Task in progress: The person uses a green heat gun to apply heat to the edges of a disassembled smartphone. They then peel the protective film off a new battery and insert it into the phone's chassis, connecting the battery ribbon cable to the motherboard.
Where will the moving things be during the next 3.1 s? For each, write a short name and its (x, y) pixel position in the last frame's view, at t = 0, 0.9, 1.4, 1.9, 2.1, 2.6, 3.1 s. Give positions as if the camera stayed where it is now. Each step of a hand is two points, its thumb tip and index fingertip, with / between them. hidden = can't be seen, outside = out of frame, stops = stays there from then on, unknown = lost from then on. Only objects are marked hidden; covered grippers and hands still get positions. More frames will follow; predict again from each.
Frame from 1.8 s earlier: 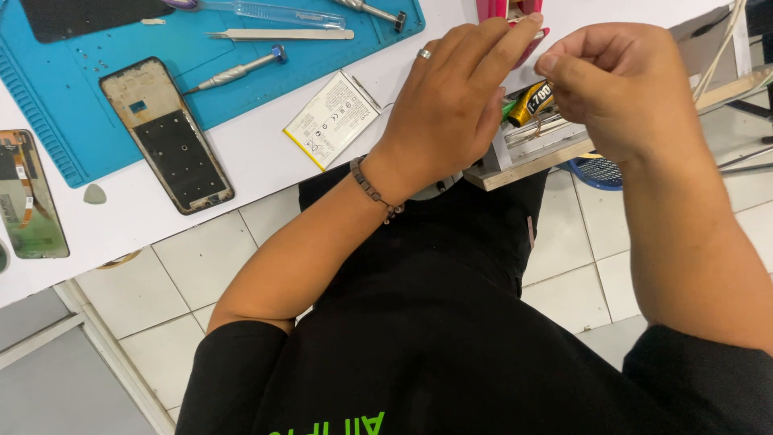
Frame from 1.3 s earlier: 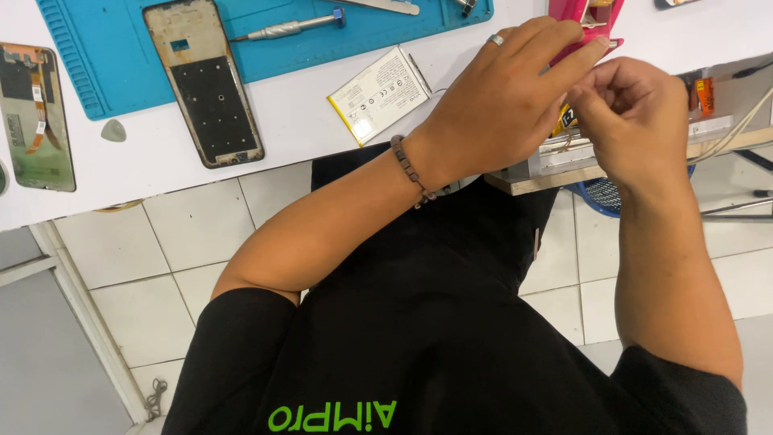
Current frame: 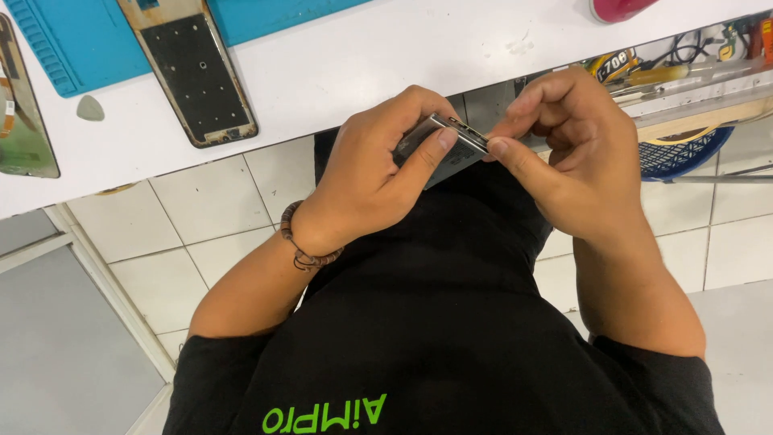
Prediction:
flat phone battery: (442, 151) (457, 185) (460, 182) (460, 181) (459, 181) (460, 171) (463, 172)
left hand: (451, 132)/(455, 128) (461, 164)/(471, 165) (463, 160)/(470, 160) (462, 159)/(469, 162) (464, 158)/(469, 164) (464, 149)/(464, 160) (470, 152)/(468, 161)
right hand: (491, 138)/(521, 116) (486, 164)/(491, 175) (488, 160)/(491, 167) (487, 161)/(487, 167) (486, 162)/(487, 169) (491, 167)/(491, 169) (494, 166)/(501, 172)

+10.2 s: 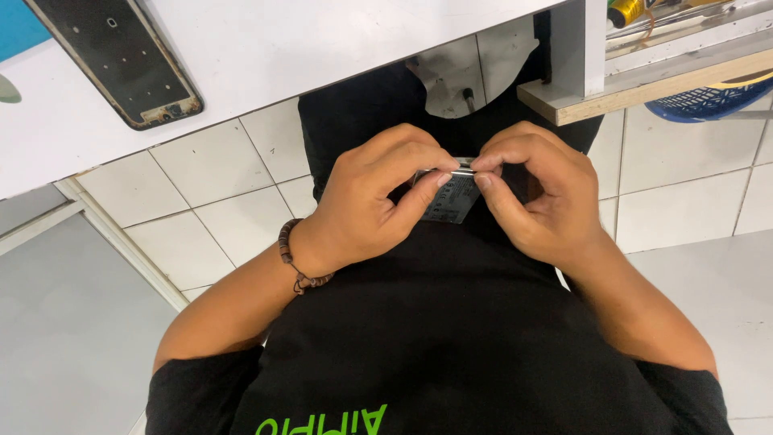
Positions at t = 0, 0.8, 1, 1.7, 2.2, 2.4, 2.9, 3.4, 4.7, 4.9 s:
flat phone battery: (448, 196) (446, 196) (445, 192) (448, 196) (439, 197) (424, 209) (416, 215) (453, 90) (314, 39) (314, 39)
left hand: (443, 172)/(455, 165) (451, 164)/(448, 168) (453, 158)/(453, 168) (450, 167)/(445, 174) (445, 167)/(442, 173) (435, 171)/(436, 172) (423, 176)/(425, 181) (191, 123)/(90, 71) unknown
right hand: (479, 167)/(479, 165) (472, 164)/(480, 169) (473, 164)/(477, 162) (468, 171)/(472, 166) (463, 171)/(467, 168) (461, 174)/(465, 167) (459, 171)/(464, 162) (503, 83)/(500, 13) (527, 138)/(566, 86) (534, 130)/(576, 77)

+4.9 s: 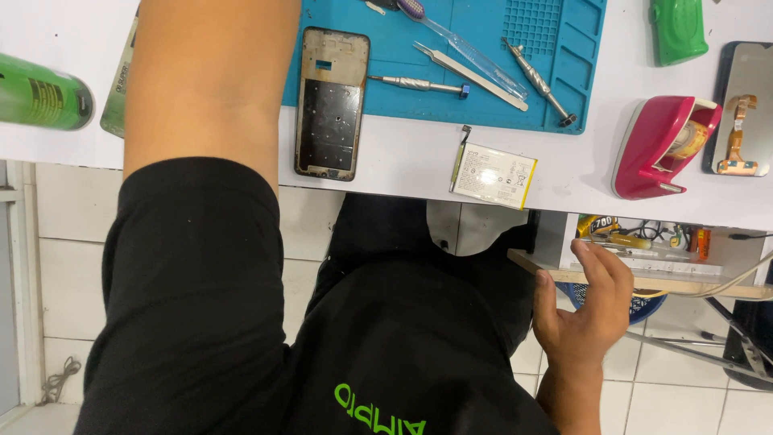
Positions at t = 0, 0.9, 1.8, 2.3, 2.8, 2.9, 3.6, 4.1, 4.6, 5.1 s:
phone chassis with motherboard: (331, 104) (331, 104) (177, 90) (255, 89) (315, 89) (305, 116) (369, 164) (434, 177) (461, 168) (452, 171)
replacement phone screen with orange ribbon cable: hidden (545, 152) (652, 211) (648, 215) (653, 229) (661, 242) (651, 231) (606, 178) (493, 168) (474, 179)
right hand: (550, 267)/(579, 246) (519, 256)/(523, 168) (669, 269)/(668, 181) (692, 280)/(648, 170) (697, 278)/(676, 169) (729, 303)/(686, 179) (652, 289)/(694, 208) (537, 264)/(594, 197) (477, 261)/(513, 181) (472, 263)/(499, 188)

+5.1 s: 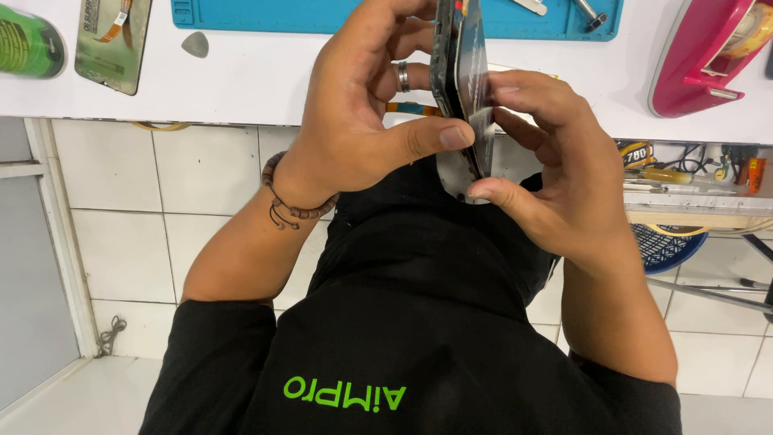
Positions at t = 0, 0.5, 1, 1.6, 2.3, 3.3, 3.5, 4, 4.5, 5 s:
phone chassis with motherboard: (449, 79) (460, 66) (460, 85) (480, 108) (472, 124) (465, 127) (462, 126) (463, 144) (468, 142) (469, 141)
replacement phone screen with orange ribbon cable: (476, 85) (477, 65) (472, 84) hidden hidden hidden hidden (403, 137) (431, 155) (433, 153)
left hand: (471, 134)/outside (482, 144)/outside (474, 158)/outside (433, 153)/(478, 29) (471, 200)/(458, 75) (455, 206)/(464, 51) (444, 201)/(461, 49) (431, 214)/(462, 56) (457, 224)/(474, 68) (462, 222)/(472, 57)
right hand: (477, 191)/(508, 97) (480, 191)/(506, 101) (459, 193)/(487, 100) (562, 148)/(451, 147) (492, 169)/(527, 148) (467, 151)/(480, 142) (468, 151)/(479, 141) (491, 180)/(503, 164) (484, 169)/(490, 164) (485, 167)/(487, 163)

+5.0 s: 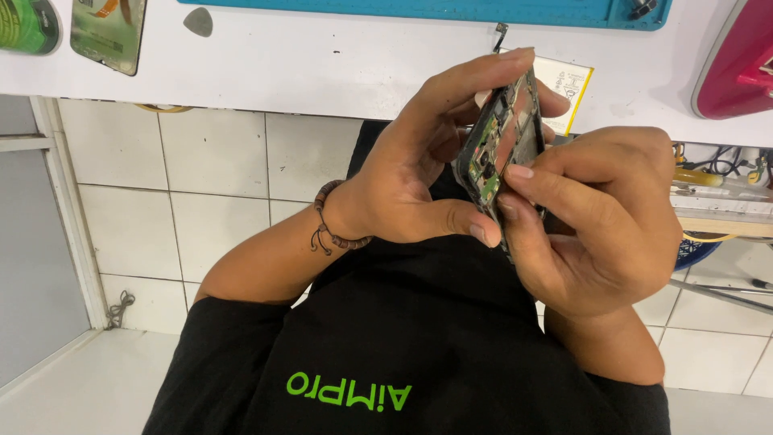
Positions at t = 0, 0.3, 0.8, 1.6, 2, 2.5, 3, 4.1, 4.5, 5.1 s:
phone chassis with motherboard: (501, 152) (498, 146) (494, 139) (483, 127) (480, 130) (523, 99) (524, 80) (507, 95) (521, 105) (518, 137)
left hand: (488, 240)/(512, 56) (487, 240)/(518, 44) (486, 232)/(511, 37) (461, 185)/(485, 1) (448, 179)/(497, 12) (508, 185)/(498, 79) (496, 127)/(501, 101) (479, 84)/(500, 63) (478, 126)/(504, 40) (488, 204)/(494, 96)
right hand: (513, 177)/(517, 173) (517, 174)/(511, 171) (510, 181)/(513, 166) (572, 217)/(682, 115) (528, 202)/(533, 121) (533, 169)/(588, 104) (507, 174)/(568, 126) (491, 175)/(547, 129) (510, 176)/(559, 126) (551, 189)/(617, 182)

